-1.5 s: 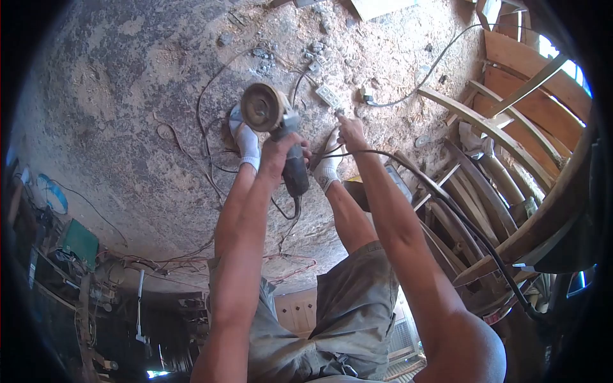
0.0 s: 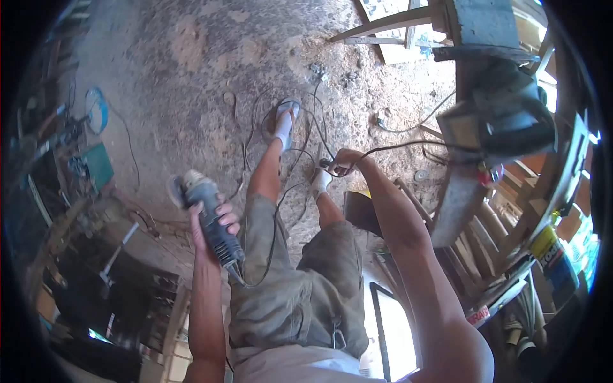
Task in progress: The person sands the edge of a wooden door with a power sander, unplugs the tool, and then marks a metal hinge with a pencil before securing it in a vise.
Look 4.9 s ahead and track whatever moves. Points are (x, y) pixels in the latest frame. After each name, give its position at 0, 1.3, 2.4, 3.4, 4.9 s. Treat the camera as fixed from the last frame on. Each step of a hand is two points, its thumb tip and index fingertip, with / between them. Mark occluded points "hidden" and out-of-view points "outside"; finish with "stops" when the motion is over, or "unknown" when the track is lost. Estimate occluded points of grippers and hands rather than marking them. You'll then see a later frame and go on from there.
angle grinder with sanding disc: (208, 215) (243, 282) (283, 358) (261, 353) (279, 374)
white extension cord socket: (328, 166) hidden (221, 339) (222, 311) hidden
left hand: (199, 203)/(219, 197) (236, 280)/(249, 275) (280, 358)/(280, 357) (261, 353)/(259, 350) (278, 370)/(276, 369)
right hand: (330, 168)/(335, 170) (339, 236)/(335, 232) (211, 340)/(214, 338) (217, 311)/(218, 309) (275, 377)/(277, 378)

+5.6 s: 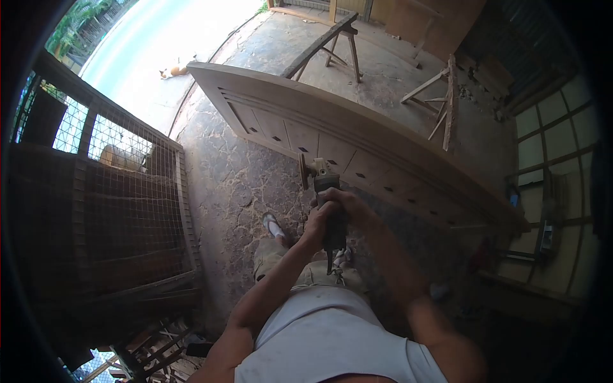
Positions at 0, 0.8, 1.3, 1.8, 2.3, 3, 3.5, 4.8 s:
angle grinder with sanding disc: (329, 196) (237, 77) (200, 64) (197, 64) (197, 65) (198, 67) (208, 70) (217, 65)
left hand: (333, 201)/(341, 206) (183, 117)/(184, 120) (188, 84)/(190, 76) (195, 79)/(200, 74) stops
right hand: (328, 191)/(321, 198) (228, 85)/(242, 81) (191, 69)/(205, 69) (188, 69)/(199, 67) unknown

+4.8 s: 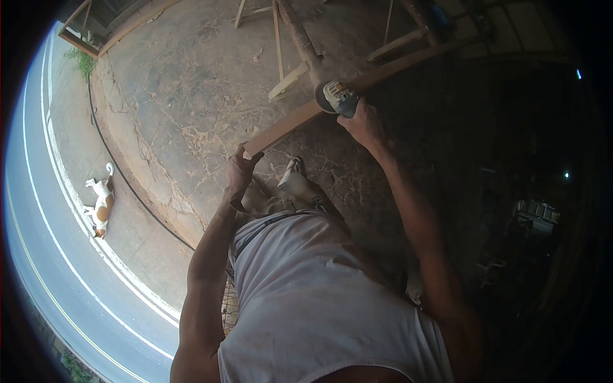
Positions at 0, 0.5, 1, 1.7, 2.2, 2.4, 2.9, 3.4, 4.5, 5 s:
angle grinder with sanding disc: (342, 101) (272, 146) (264, 150) (341, 102) (356, 92) (306, 117) (384, 72) (379, 84) (383, 84) (397, 70)
left hand: (263, 154)/(251, 144) (260, 153)/(249, 144) (259, 154)/(248, 144) (262, 153)/(251, 145) (246, 143)/(244, 135) (244, 142)/(246, 136) (245, 145)/(238, 136) (244, 146)/(236, 139) (259, 121)/(244, 119) (272, 111)/(263, 129)
right hand: (341, 117)/(357, 108) (284, 162)/(296, 139) (275, 164)/(288, 142) (343, 118)/(358, 104) (354, 111)/(369, 100) (318, 132)/(330, 113) (385, 85)/(394, 79) (382, 101)/(390, 93) (389, 99)/(397, 89) (400, 82)/(409, 71)

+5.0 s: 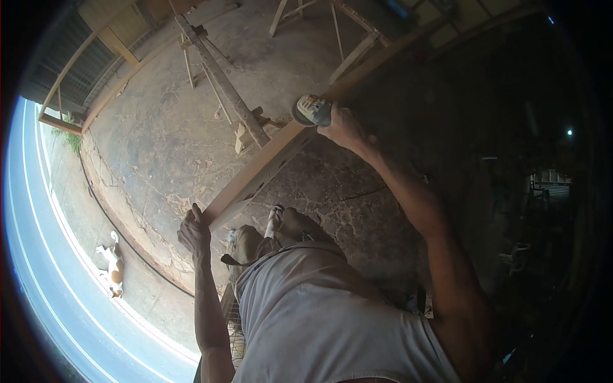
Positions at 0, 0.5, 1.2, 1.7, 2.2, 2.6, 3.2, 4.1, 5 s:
angle grinder with sanding disc: (316, 112) (267, 165) (366, 72) (353, 97) (370, 82) (371, 80) (336, 106) (312, 129) (198, 232)
left hand: (194, 205)/(197, 217) (196, 204)/(198, 216) (194, 207)/(197, 213) (232, 160)/(228, 179) (231, 162)/(228, 181) (231, 163)/(227, 178) (200, 204)/(181, 208) (190, 236)/(195, 234) (187, 253)/(199, 235)
right hand: (321, 127)/(333, 106) (284, 176)/(294, 157) (368, 83)/(375, 78) (362, 111)/(369, 98) (378, 93)/(385, 83) (372, 91)/(379, 83) (335, 123)/(346, 107) (313, 147)/(328, 126) (211, 245)/(212, 216)

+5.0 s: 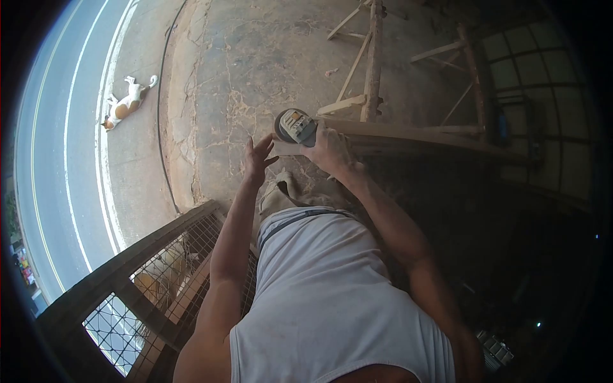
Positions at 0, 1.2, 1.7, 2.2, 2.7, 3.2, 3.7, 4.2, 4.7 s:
angle grinder with sanding disc: (301, 129) (436, 137) (469, 147) (473, 148) (446, 144) (326, 128) (303, 122) (393, 137) (477, 151)
left hand: (250, 138)/(270, 135) (278, 124)/(264, 114) (333, 115)/(312, 99) (382, 127)/(373, 109) (305, 128)/(271, 122) (238, 139)/(266, 131) (235, 139)/(265, 131) (291, 121)/(272, 110) (395, 117)/(378, 100)
right hand: (303, 148)/(323, 130) (434, 151)/(443, 148) (463, 156)/(468, 155) (470, 157)/(477, 155) (442, 153)/(450, 152) (327, 144)/(344, 131) (302, 143)/(322, 125) (394, 156)/(411, 143) (474, 159)/(479, 159)

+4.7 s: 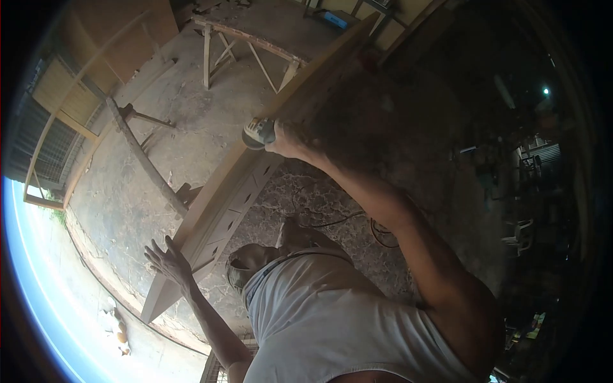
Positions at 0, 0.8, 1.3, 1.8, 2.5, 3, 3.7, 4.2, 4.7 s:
angle grinder with sanding disc: (262, 132) (319, 65) (349, 38) (368, 24) (388, 11) (404, 45) (420, 103) (413, 114) (410, 144)
left hand: (168, 238)/(151, 240) (256, 120)/(237, 116) (297, 77)/(287, 85) (321, 49)/(311, 56) (318, 51)/(314, 64) (376, 37)/(370, 33) (413, 95)/(417, 94) (408, 115)/(404, 117) (408, 153)/(406, 145)
right hand: (269, 146)/(278, 132) (326, 74)/(334, 70) (353, 45)/(361, 43) (375, 30)/(378, 29) (390, 14)/(393, 14) (404, 39)/(400, 43) (421, 107)/(415, 107) (415, 124)/(409, 129) (349, 292)/(343, 293)

